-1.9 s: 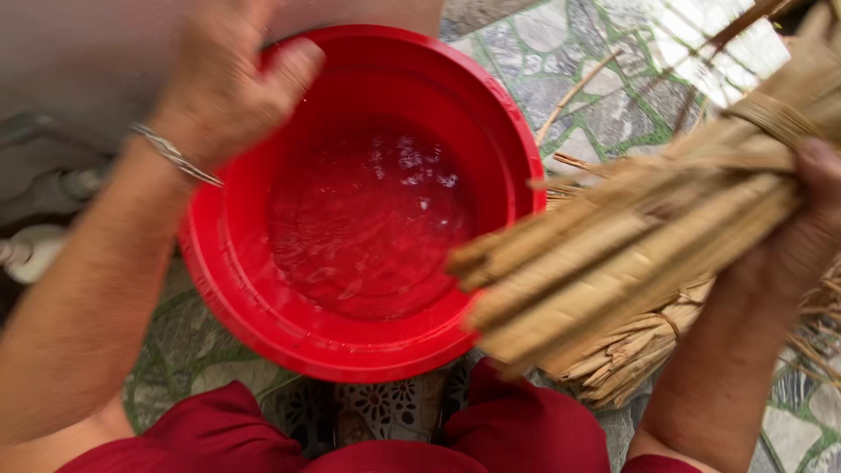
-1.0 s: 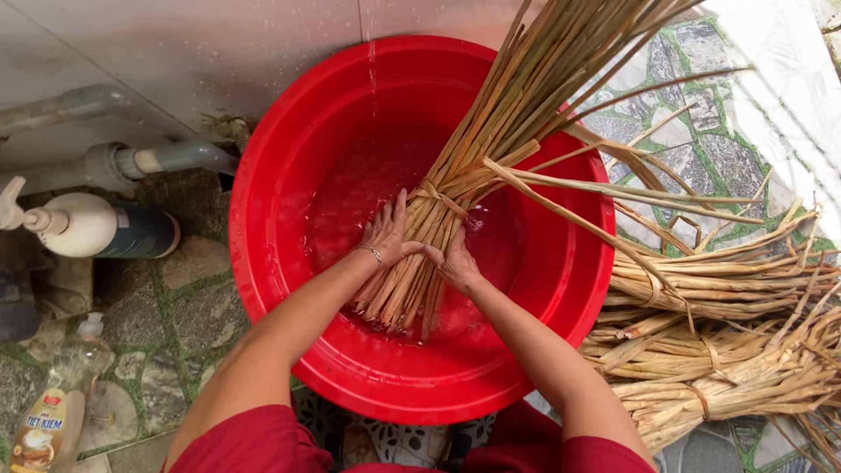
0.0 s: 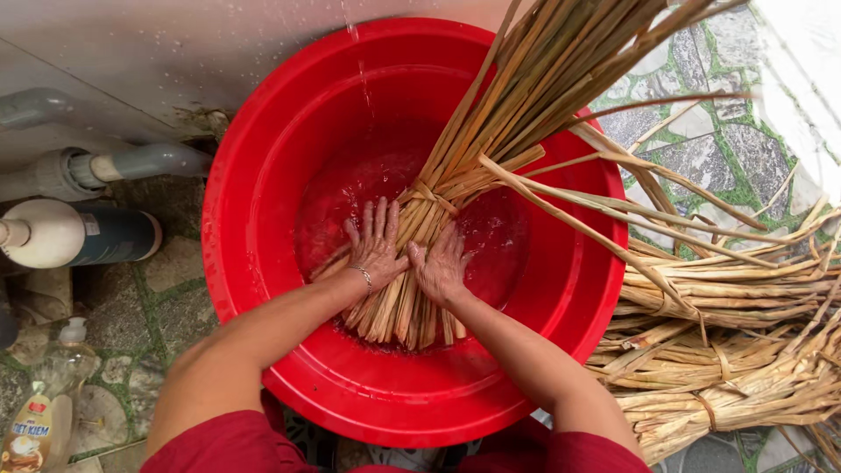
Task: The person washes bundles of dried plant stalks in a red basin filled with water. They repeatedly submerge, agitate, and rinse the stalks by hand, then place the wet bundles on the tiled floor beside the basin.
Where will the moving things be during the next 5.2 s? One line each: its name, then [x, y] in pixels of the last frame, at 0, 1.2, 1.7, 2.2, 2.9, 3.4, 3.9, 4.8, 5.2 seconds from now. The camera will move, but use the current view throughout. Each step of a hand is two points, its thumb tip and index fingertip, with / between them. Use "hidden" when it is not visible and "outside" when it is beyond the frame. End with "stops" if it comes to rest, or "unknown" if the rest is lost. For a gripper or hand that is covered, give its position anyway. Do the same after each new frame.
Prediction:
large bundle of dried stalks: [473, 142] [484, 148] [401, 213] [295, 247] [264, 251] [274, 230] [279, 213] [251, 237] [267, 243]
single pale bent stalk: hidden hidden hidden [567, 114] [567, 114] [567, 114] [567, 114] [572, 116] [373, 179]
stalk binding tie: [431, 198] [447, 205] [448, 267] [421, 251] [397, 236] [390, 207] [392, 216] [394, 234] [406, 232]
left hand: [416, 260]/[393, 199] [424, 260]/[416, 202] [395, 290]/[412, 240] [405, 336]/[412, 321] [352, 206]/[316, 189] [365, 274]/[372, 196] [349, 220]/[356, 195] [350, 290]/[382, 231] [326, 13]/outside
right hand: [407, 243]/[453, 220] [430, 225]/[448, 194] [430, 314]/[427, 266] [384, 283]/[380, 231] [400, 268]/[387, 216] [444, 275]/[431, 192] [412, 252]/[416, 183] [601, 127]/[607, 134] [419, 273]/[405, 259]

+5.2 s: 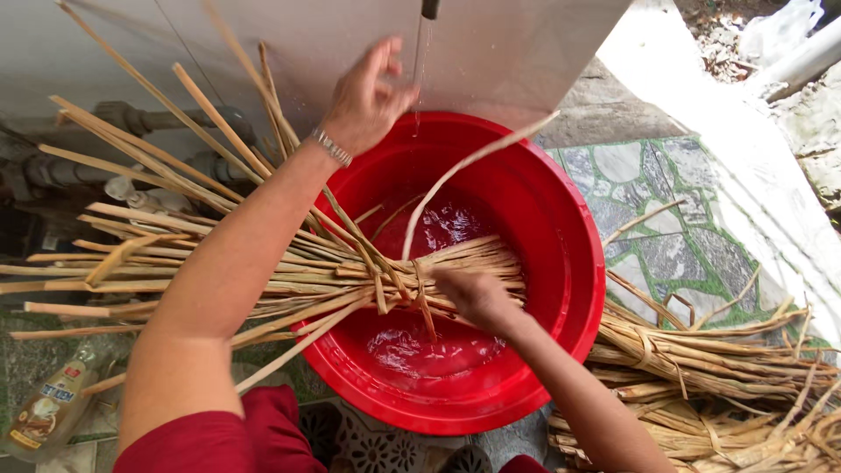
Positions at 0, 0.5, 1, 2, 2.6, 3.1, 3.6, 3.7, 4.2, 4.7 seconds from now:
large bundle of dried stalks: [309, 269] [309, 269] [309, 269] [286, 269] [300, 274] [314, 268] [302, 269] [298, 269] [282, 267] [292, 264]
single pale bent stalk: [427, 197] [413, 220] [381, 216] hidden hidden hidden hidden hidden hidden hidden
stalk binding tie: [420, 286] [420, 286] [420, 286] [420, 286] [422, 281] [439, 284] [437, 297] [439, 313] [424, 350] [424, 350]
right hand: [444, 285]/[434, 273] [454, 317]/[447, 315] [463, 294]/[457, 291] [507, 261]/[506, 251] [426, 295]/[436, 297] [437, 294]/[445, 288] [459, 324]/[470, 324] [465, 341]/[467, 338] [445, 332]/[442, 266] [412, 263]/[393, 238]

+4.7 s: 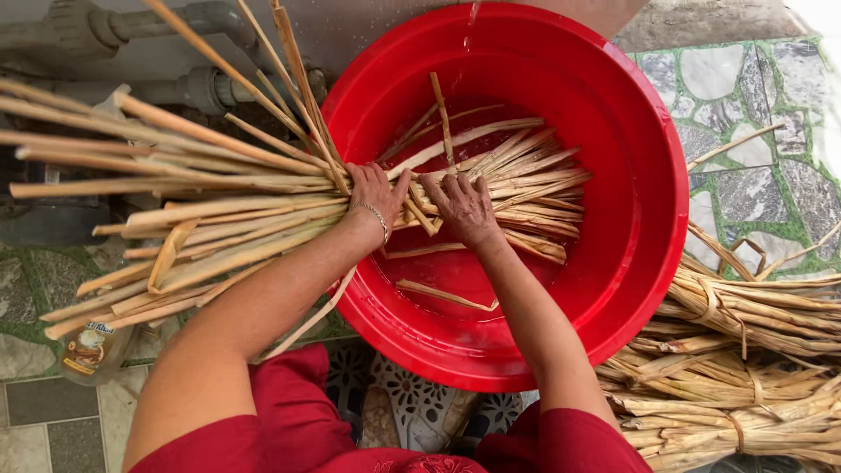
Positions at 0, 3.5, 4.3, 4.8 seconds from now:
large bundle of dried stalks: [315, 197] [361, 169] stops
handful of dried stalks: hidden hidden [555, 176] [600, 157]
left hand: [383, 225]/[406, 164] [490, 97]/[501, 63] [560, 192]/[558, 183] [600, 177]/[583, 184]
right hand: [445, 201]/[426, 171] [512, 234]/[526, 226] [577, 156]/[547, 158] [649, 104]/[621, 124]

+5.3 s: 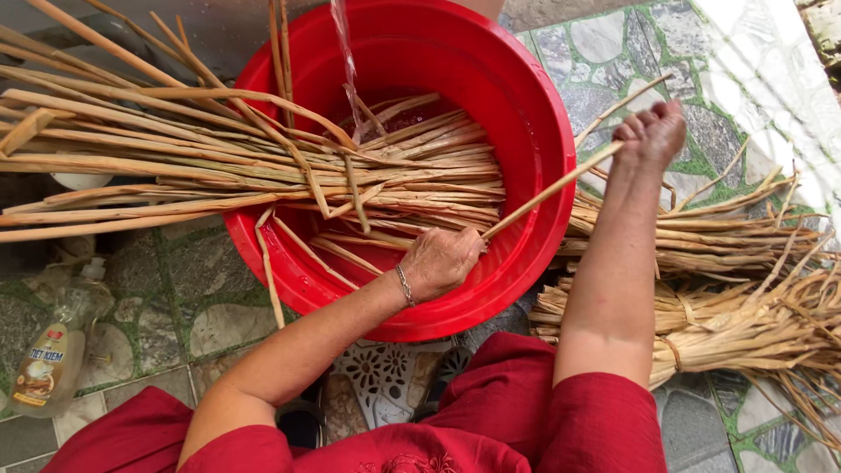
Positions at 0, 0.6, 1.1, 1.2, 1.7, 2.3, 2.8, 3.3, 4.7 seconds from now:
handful of dried stalks: [539, 200] [504, 232] [470, 232] [481, 229] [450, 173] [479, 139] [513, 191] [519, 223] [474, 174]
left hand: [477, 253]/[468, 254] [380, 276]/[377, 276] [402, 163]/[405, 154] [405, 161]/[405, 154] [433, 157]/[436, 164] [477, 151]/[469, 157] [471, 242]/[460, 245] [421, 296]/[418, 293] [460, 162]/[470, 161]
right hand: [672, 106]/[658, 120] [736, 148]/[710, 148] [535, 89]/[520, 106] [516, 105]/[502, 125] [465, 99]/[451, 105] [517, 78]/[503, 91] [651, 98]/[638, 102] [713, 156]/[707, 154] [491, 88]/[482, 86]

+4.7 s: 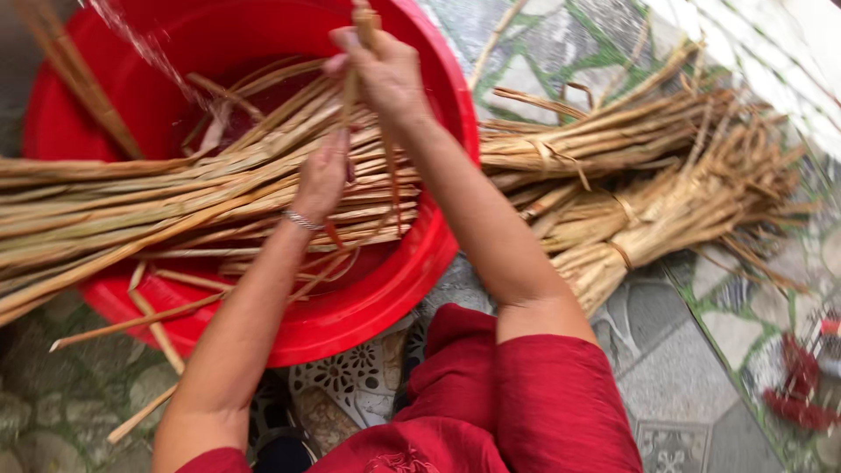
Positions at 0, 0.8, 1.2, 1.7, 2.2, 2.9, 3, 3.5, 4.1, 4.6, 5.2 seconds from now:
handful of dried stalks: [368, 138] [372, 125] [424, 162] [462, 182] [480, 174] [432, 173] [410, 163] [371, 161] [395, 120] [448, 154] [488, 171]
left hand: [347, 130]/[361, 124] [359, 158]/[362, 173] [390, 227]/[382, 230] [341, 305]/[333, 299] [297, 275]/[289, 274] [309, 142]/[305, 144] [318, 147]/[312, 148] [332, 79]/[345, 82] [384, 134]/[379, 149] [394, 245]/[385, 249] [293, 341]/[291, 339]
right hand: [346, 37]/[340, 38] outside/[392, 14] outside/[534, 9] [660, 34]/[651, 42] outside/[605, 9] [393, 64]/[390, 81] [382, 40]/[376, 44] [328, 58]/[305, 72] outside [572, 16]/[560, 27] [680, 58]/[668, 64]

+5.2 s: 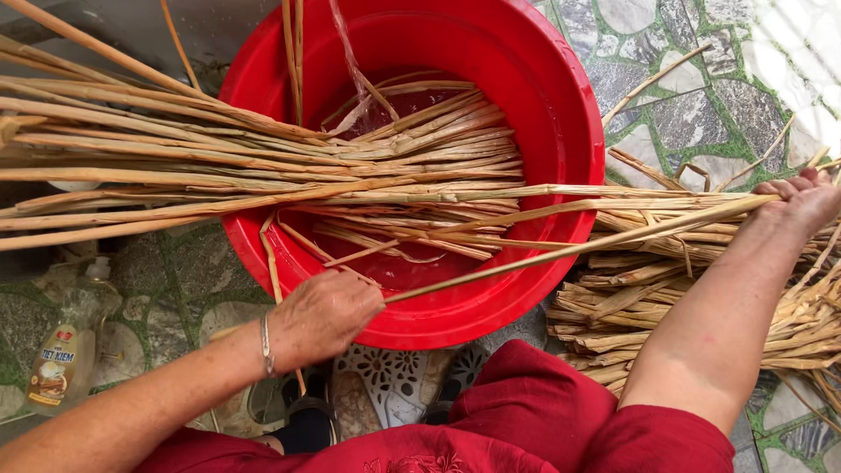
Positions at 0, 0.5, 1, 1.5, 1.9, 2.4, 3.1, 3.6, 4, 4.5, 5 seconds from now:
handful of dried stalks: [591, 217] [551, 193] [500, 171] [460, 168] [487, 167] [541, 184] [591, 219] [602, 217] [530, 192] [482, 177] [465, 181]
left hand: [367, 310]/[365, 307] [446, 167]/[438, 164] [433, 139]/[433, 143] [460, 77]/[460, 87] [494, 115]/[484, 127] [479, 238]/[467, 240] [423, 311]/[408, 311] [461, 201]/[456, 200] [452, 130]/[453, 129] [447, 81]/[456, 95] [450, 72]/[446, 91]
right hand: [826, 169]/[811, 171] [650, 43]/[630, 71] [513, 63]/[507, 66] [467, 48]/[452, 60] [544, 26]/[536, 41] [669, 71]/[659, 73] [761, 153]/[754, 145] [728, 60]/[719, 90] [542, 60]/[541, 66] [463, 50]/[451, 51] [462, 40]/[451, 46]

